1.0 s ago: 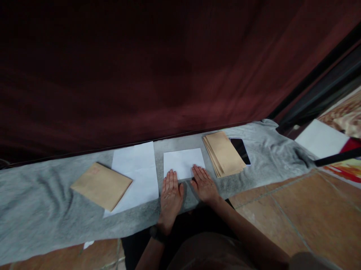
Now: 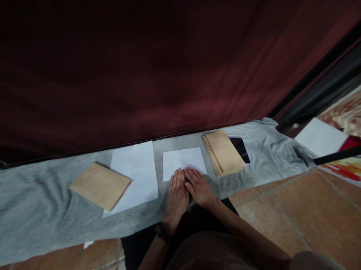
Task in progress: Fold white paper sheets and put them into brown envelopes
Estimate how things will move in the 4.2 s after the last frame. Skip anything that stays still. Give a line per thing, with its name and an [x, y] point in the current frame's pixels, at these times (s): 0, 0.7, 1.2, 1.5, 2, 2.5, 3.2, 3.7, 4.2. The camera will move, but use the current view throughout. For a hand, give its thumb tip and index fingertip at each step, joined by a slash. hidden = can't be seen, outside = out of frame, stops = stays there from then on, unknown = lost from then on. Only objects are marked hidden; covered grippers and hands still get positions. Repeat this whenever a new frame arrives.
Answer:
left hand: [184, 187]/[183, 172] [179, 189]/[172, 176] [183, 180]/[181, 166] [182, 174]/[181, 161] [177, 172]/[171, 161] [177, 171]/[171, 160] [182, 161]/[181, 152] [179, 159]/[175, 151] [175, 161]/[168, 153]
right hand: [187, 184]/[184, 172] [196, 184]/[197, 170] [189, 177]/[187, 165] [185, 172]/[183, 163] [191, 168]/[193, 157] [194, 167]/[197, 157] [184, 159]/[183, 153] [186, 158]/[188, 150] [190, 160]/[194, 150]

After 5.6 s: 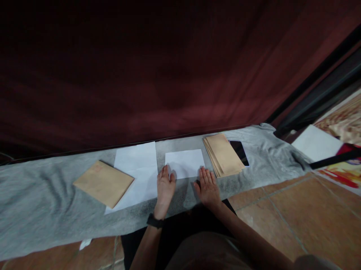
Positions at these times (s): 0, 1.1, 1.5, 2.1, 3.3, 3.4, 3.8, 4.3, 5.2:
folded white paper sheet: [185, 164] [181, 157] [183, 166] [189, 165] [184, 169] stops
left hand: [171, 174]/[169, 166] [174, 164]/[171, 155] [183, 172]/[178, 167] [178, 174]/[177, 170] [181, 183]/[179, 168] [181, 182]/[177, 169] [179, 182]/[172, 170] [176, 182]/[173, 170] [180, 168]/[179, 158]
right hand: [195, 184]/[200, 170] [195, 166]/[190, 157] [197, 169]/[193, 168] [198, 169]/[197, 170] [186, 183]/[186, 169] [188, 182]/[189, 168] [195, 180]/[197, 166] [197, 178]/[198, 165] [184, 168]/[183, 159]

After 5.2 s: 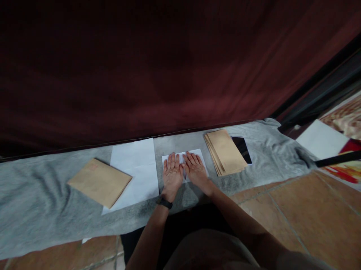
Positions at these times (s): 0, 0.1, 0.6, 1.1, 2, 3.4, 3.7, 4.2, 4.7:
left hand: [180, 167]/[178, 156] [180, 166]/[177, 155] [178, 165]/[171, 156] [176, 168]/[169, 159] [182, 190]/[180, 175] [184, 196]/[185, 180] [185, 195]/[180, 180] [183, 191]/[179, 177] [184, 184]/[181, 170]
right hand: [184, 166]/[183, 157] [185, 165]/[184, 155] [189, 162]/[194, 152] [194, 165]/[200, 154] [188, 188]/[189, 174] [188, 195]/[186, 181] [193, 192]/[194, 177] [196, 185]/[198, 171] [188, 180]/[188, 169]

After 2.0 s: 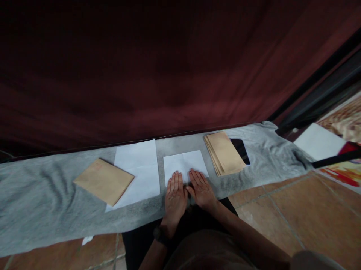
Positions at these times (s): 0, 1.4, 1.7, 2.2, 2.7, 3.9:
left hand: [183, 189]/[181, 174] [184, 195]/[186, 179] [186, 194]/[181, 180] [184, 190]/[180, 176] [184, 183]/[182, 170] [182, 167]/[181, 157]
right hand: [188, 188]/[189, 173] [189, 194]/[187, 180] [193, 191]/[194, 177] [196, 185]/[198, 171] [189, 180]/[188, 169] [184, 164]/[183, 156]

